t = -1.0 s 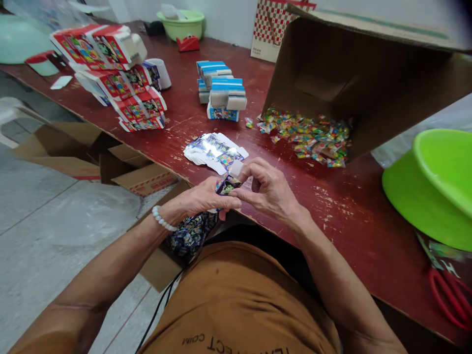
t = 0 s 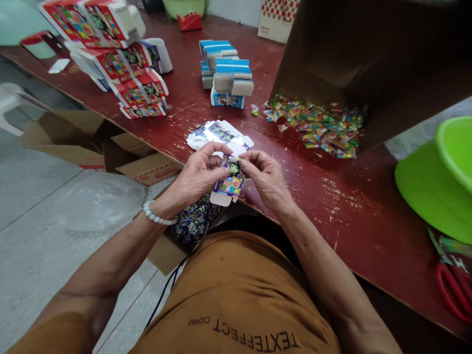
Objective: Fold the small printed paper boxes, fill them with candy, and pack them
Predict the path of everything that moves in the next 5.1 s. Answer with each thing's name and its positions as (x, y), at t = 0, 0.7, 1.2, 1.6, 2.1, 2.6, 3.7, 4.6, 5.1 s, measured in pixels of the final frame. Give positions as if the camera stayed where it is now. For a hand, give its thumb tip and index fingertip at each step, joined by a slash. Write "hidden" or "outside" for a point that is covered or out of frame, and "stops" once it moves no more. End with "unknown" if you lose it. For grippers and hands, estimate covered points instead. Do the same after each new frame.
small purple printed paper box: (230, 180) (235, 182) (241, 182) (248, 181) (252, 181) (254, 182) (268, 181) (226, 216) (260, 174)
left hand: (235, 173)/(232, 154) (240, 171)/(235, 158) (244, 161)/(248, 172) (250, 159)/(256, 177) (256, 164)/(260, 175) (258, 161)/(256, 163) (271, 173)/(270, 159) (226, 227)/(230, 221) (275, 176)/(271, 173)
right hand: (238, 161)/(242, 160) (248, 159)/(251, 164) unknown

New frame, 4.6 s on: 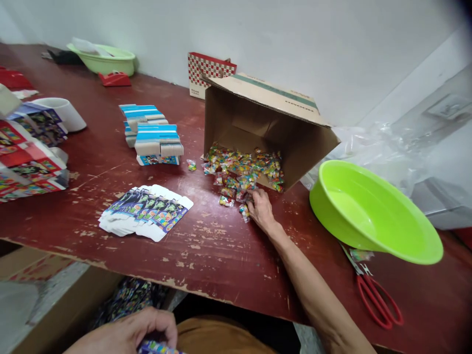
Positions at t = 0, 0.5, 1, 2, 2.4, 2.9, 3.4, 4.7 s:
small purple printed paper box: (156, 347) (195, 264) (199, 282) (195, 277) (193, 278) (184, 282) (187, 274) (114, 323)
clear packet of colorful candy: (245, 211) (232, 235) (208, 250) hidden hidden hidden hidden hidden
left hand: outside/(164, 349) (210, 268)/(211, 253) (214, 267)/(216, 257) (202, 248)/(211, 251) (189, 240)/(210, 241) (191, 248)/(200, 240) (186, 243)/(205, 240) (94, 300)/(124, 292)
right hand: (250, 202)/(245, 192) (232, 211)/(233, 213) (207, 241)/(208, 231) (207, 253)/(209, 235) (202, 259)/(199, 263) (192, 272)/(191, 265) (195, 259)/(194, 262) (153, 337)/(161, 268)

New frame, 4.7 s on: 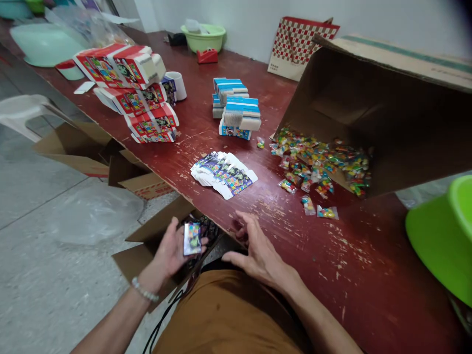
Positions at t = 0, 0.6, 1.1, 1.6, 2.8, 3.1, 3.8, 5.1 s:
small purple printed paper box: (237, 182) (239, 180) (246, 209) (255, 244) (249, 210) (249, 222) (266, 230) (254, 218)
left hand: (184, 218)/(199, 222) (235, 192)/(228, 178) (244, 203)/(236, 200) (270, 256)/(265, 255) (259, 201)/(256, 176) (257, 205)/(253, 192) (261, 201)/(268, 227) (255, 221)/(251, 200)
right hand: (223, 260)/(233, 215) (231, 235)/(233, 227) (267, 208)/(271, 194) (260, 230)/(268, 201) (261, 186)/(262, 185) (258, 195)/(261, 194) (269, 209)/(267, 211) (327, 207)/(332, 211)

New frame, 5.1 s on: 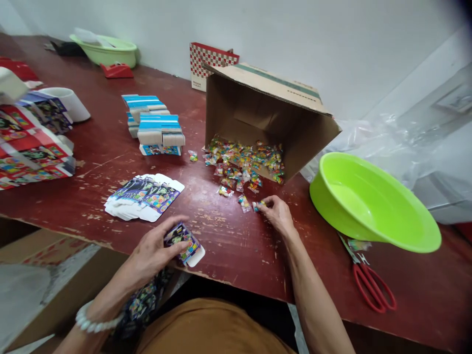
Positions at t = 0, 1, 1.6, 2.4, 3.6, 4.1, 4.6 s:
small purple printed paper box: (183, 243) (200, 253) (198, 260) (192, 261) hidden hidden hidden
small purple printed paper box: hidden hidden hidden (160, 201) (158, 200) (151, 226) (157, 273)
clear packet of colorful candy: (259, 206) (204, 234) hidden hidden hidden hidden hidden
left hand: (191, 244)/(186, 222) (213, 253)/(214, 238) (203, 231)/(217, 237) (188, 220)/(209, 229) (78, 252)/(85, 237) (134, 230)/(136, 212) (187, 261)/(189, 268)
right hand: (258, 204)/(263, 205) (213, 231)/(206, 233) (209, 233)/(207, 235) (203, 242)/(205, 247) (171, 197)/(180, 183) (176, 202)/(179, 204) (181, 235)/(179, 222)

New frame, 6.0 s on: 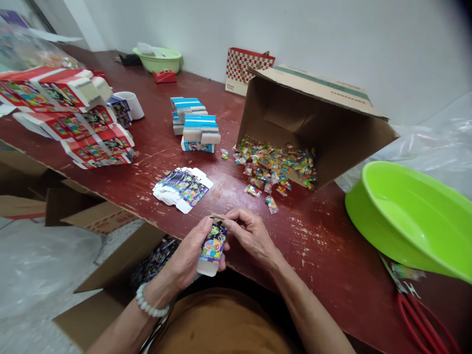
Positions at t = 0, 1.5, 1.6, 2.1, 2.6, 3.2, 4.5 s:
small purple printed paper box: (213, 243) (220, 223) (217, 224) (223, 224) (233, 242) (231, 245) hidden
clear packet of colorful candy: (271, 205) (270, 201) (271, 201) (240, 222) (238, 222) hidden hidden
left hand: (215, 218)/(223, 217) (227, 220)/(220, 211) (223, 221)/(213, 208) (222, 226)/(211, 216) (238, 252)/(243, 225) (231, 219)/(241, 226) (132, 228)/(135, 218)
right hand: (225, 220)/(225, 225) (267, 200)/(271, 197) (270, 202)/(274, 202) (245, 226)/(242, 224) (240, 223)/(238, 219) (236, 226)/(232, 227) (194, 191)/(207, 181)

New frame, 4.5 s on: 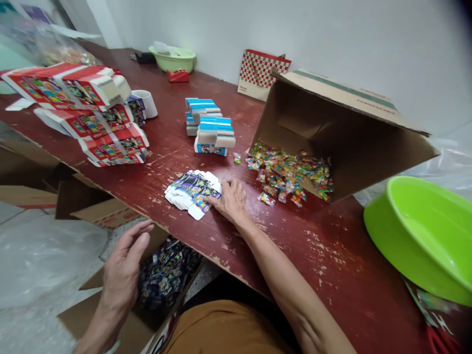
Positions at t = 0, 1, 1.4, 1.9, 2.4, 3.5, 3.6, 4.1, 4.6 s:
small purple printed paper box: (204, 201) (235, 259) (242, 243) (243, 260) (239, 254) (238, 230) (231, 227) (225, 228) (240, 255)
clear packet of colorful candy: (266, 199) (266, 199) (266, 199) (266, 199) (266, 199) (265, 198) (264, 198) (244, 227) (245, 233)
left hand: (145, 233)/(148, 222) (243, 259)/(241, 255) (244, 243)/(228, 220) (239, 243)/(236, 233) (237, 234)/(230, 223) (243, 225)/(234, 212) (239, 226)/(227, 213) (226, 223)/(213, 214) (247, 254)/(248, 237)
right hand: (207, 195)/(219, 186) (241, 246)/(236, 217) (247, 228)/(245, 229) (246, 231)/(245, 237) (246, 230)/(245, 231) (262, 201)/(258, 196) (265, 200)/(265, 195) (248, 232)/(248, 228) (255, 229)/(247, 218)

